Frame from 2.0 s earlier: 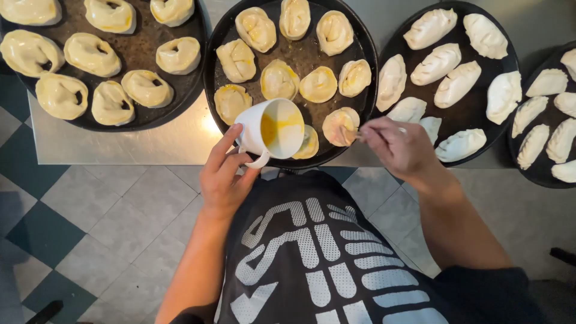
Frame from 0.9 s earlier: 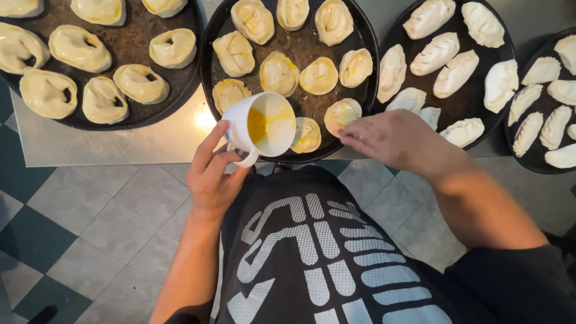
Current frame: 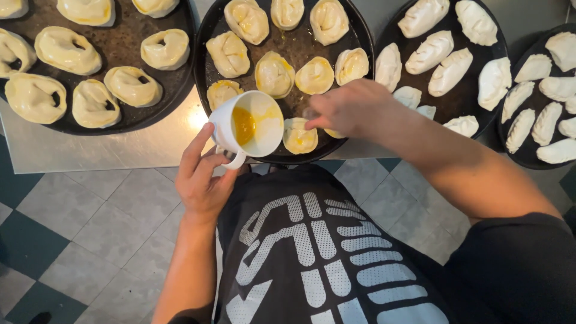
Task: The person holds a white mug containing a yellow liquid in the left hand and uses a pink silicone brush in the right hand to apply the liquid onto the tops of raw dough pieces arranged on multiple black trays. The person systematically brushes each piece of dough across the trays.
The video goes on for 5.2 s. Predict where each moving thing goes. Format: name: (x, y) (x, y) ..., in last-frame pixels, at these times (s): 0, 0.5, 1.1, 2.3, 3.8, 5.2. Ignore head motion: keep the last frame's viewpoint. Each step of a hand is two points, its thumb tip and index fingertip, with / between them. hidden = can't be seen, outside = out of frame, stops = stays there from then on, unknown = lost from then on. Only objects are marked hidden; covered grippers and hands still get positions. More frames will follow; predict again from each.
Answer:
white mug: (248, 124) (249, 122) (252, 127) (358, 124) (403, 96) (349, 98)
pink silicone brush with clear handle: (314, 115) (368, 100) (357, 125) (469, 171) (466, 83) (438, 32)
left hand: (239, 152)/(225, 163) (240, 149)/(226, 160) (242, 153)/(227, 164) (343, 141)/(323, 144) (401, 118)/(386, 131) (349, 122)/(331, 139)
right hand: (309, 130)/(328, 112) (353, 99)/(371, 99) (354, 123)/(357, 124) (482, 187)/(476, 172) (469, 86)/(462, 80) (442, 35)/(433, 33)

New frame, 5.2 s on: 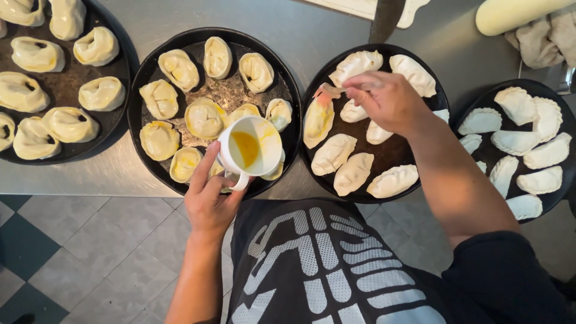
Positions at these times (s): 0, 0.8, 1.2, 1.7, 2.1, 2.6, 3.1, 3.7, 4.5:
white mug: (250, 148) (251, 149) (255, 149) (258, 150) (264, 151) (277, 153) (307, 133) (317, 87) (293, 107)
pink silicone brush with clear handle: (346, 89) (321, 161) (327, 109) (349, 88) (346, 92) (348, 137) (382, 112) (428, 61) (399, 66)
left hand: (249, 171)/(229, 186) (249, 173)/(231, 188) (253, 174)/(234, 188) (255, 175)/(236, 187) (261, 174)/(241, 189) (272, 176)/(258, 189) (299, 157)/(281, 169) (314, 116)/(291, 126) (291, 132)/(269, 146)
right hand: (347, 93)/(344, 89) (329, 176)/(323, 171) (335, 122)/(333, 115) (359, 88)/(355, 90) (354, 87)/(348, 93) (345, 141)/(338, 138) (389, 109)/(373, 106) (432, 59)/(426, 57) (390, 70)/(389, 63)

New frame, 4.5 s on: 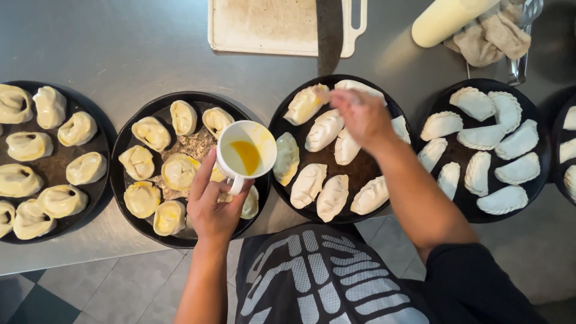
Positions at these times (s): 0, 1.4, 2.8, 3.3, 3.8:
white mug: (246, 152) (221, 170) (234, 170) (266, 170) (289, 166)
pink silicone brush with clear handle: (338, 95) (325, 98) (313, 130) (341, 167) (377, 141)
left hand: (248, 174)/(229, 191) (224, 192)/(207, 211) (235, 193)/(216, 211) (264, 192)/(248, 205) (286, 189)/(269, 200)
right hand: (331, 100)/(330, 94) (327, 106)/(323, 102) (319, 141)/(310, 135) (339, 173)/(330, 165) (392, 137)/(379, 134)

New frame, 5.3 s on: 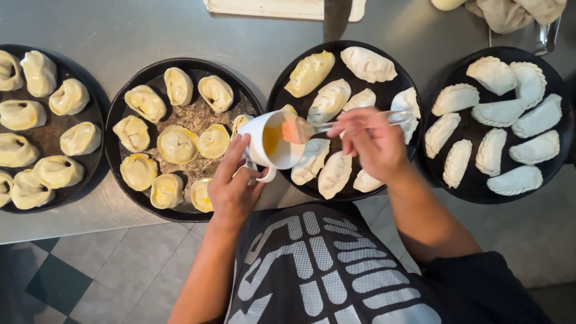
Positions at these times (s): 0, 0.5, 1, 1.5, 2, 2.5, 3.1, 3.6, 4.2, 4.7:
white mug: (273, 141) (280, 131) (268, 134) (262, 137) (257, 140) (253, 141) (252, 143) (246, 146) stops
pink silicone brush with clear handle: (340, 125) (354, 108) (354, 114) (338, 120) (364, 97) (357, 121) (352, 129) (346, 130) (348, 130) (350, 116)
left hand: (267, 163)/(256, 176) (276, 154)/(260, 167) (265, 159)/(248, 173) (260, 161)/(244, 174) (256, 164)/(237, 178) (252, 165)/(234, 180) (251, 168)/(234, 182) (246, 170)/(228, 186) stops
right hand: (350, 123)/(340, 119) (359, 118)/(355, 112) (354, 117)/(351, 111) (340, 128)/(334, 126) (363, 109)/(362, 102) (359, 131)/(353, 129) (350, 137)/(347, 134) (345, 138)/(339, 136) (350, 137)/(344, 136) (362, 124)/(353, 123)

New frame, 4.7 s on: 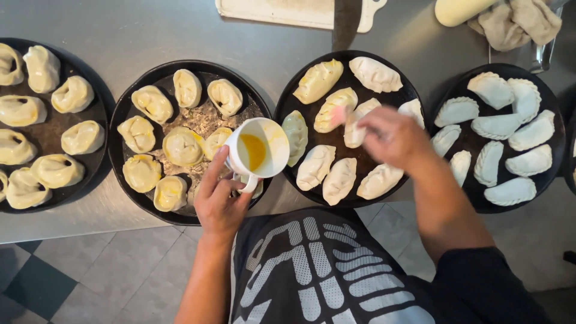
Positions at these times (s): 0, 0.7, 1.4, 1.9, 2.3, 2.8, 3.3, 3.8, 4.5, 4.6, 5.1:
white mug: (256, 148) (277, 147) (308, 150) (329, 145) (339, 135) (305, 154) (302, 158) (299, 157) stops
pink silicone brush with clear handle: (358, 123) (386, 107) (348, 153) (376, 119) (455, 85) (428, 88) (397, 65) (387, 52) (400, 51) (391, 53) (414, 68)
left hand: (256, 174)/(238, 187) (273, 173)/(254, 183) (305, 171)/(292, 181) (320, 167)/(301, 173) (334, 155)/(310, 163) (298, 181)/(282, 191) (296, 184)/(279, 193) (293, 183)/(274, 193) stops
right hand: (370, 132)/(362, 130) (388, 115)/(381, 113) (341, 158)/(339, 157) (394, 105)/(382, 105) (490, 76)/(468, 78) (432, 93)/(427, 92) (397, 61)/(393, 65) (389, 47)/(379, 54) (402, 48)/(394, 50) (383, 55)/(380, 61) (411, 67)/(402, 72)

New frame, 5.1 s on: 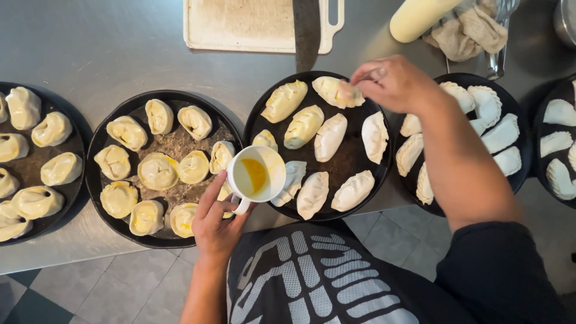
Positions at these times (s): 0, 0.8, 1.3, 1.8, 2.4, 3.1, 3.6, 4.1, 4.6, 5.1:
white mug: (256, 176) (255, 176) (261, 171) (264, 171) (275, 159) (267, 164) (262, 166) (257, 168) (253, 172) (252, 173)
pink silicone brush with clear handle: (364, 83) (328, 72) (385, 94) (300, 161) (366, 131) (366, 147) (350, 131) (333, 138) (342, 153) (350, 147)
left hand: (251, 201)/(233, 211) (251, 200)/(233, 211) (252, 197)/(238, 206) (263, 191)/(253, 201) (267, 182)/(253, 191) (263, 188)/(245, 197) (258, 189)/(242, 200) (252, 192)/(237, 203) (249, 195)/(234, 207) (247, 195)/(231, 207)
right hand: (360, 82)/(355, 88) (332, 72)/(323, 73) (389, 100)/(381, 96) (292, 167)/(287, 161) (390, 121)/(375, 126) (367, 143)/(359, 149) (345, 130)/(346, 137) (316, 141)/(323, 143) (330, 154)/(336, 152) (344, 147)/(348, 147)

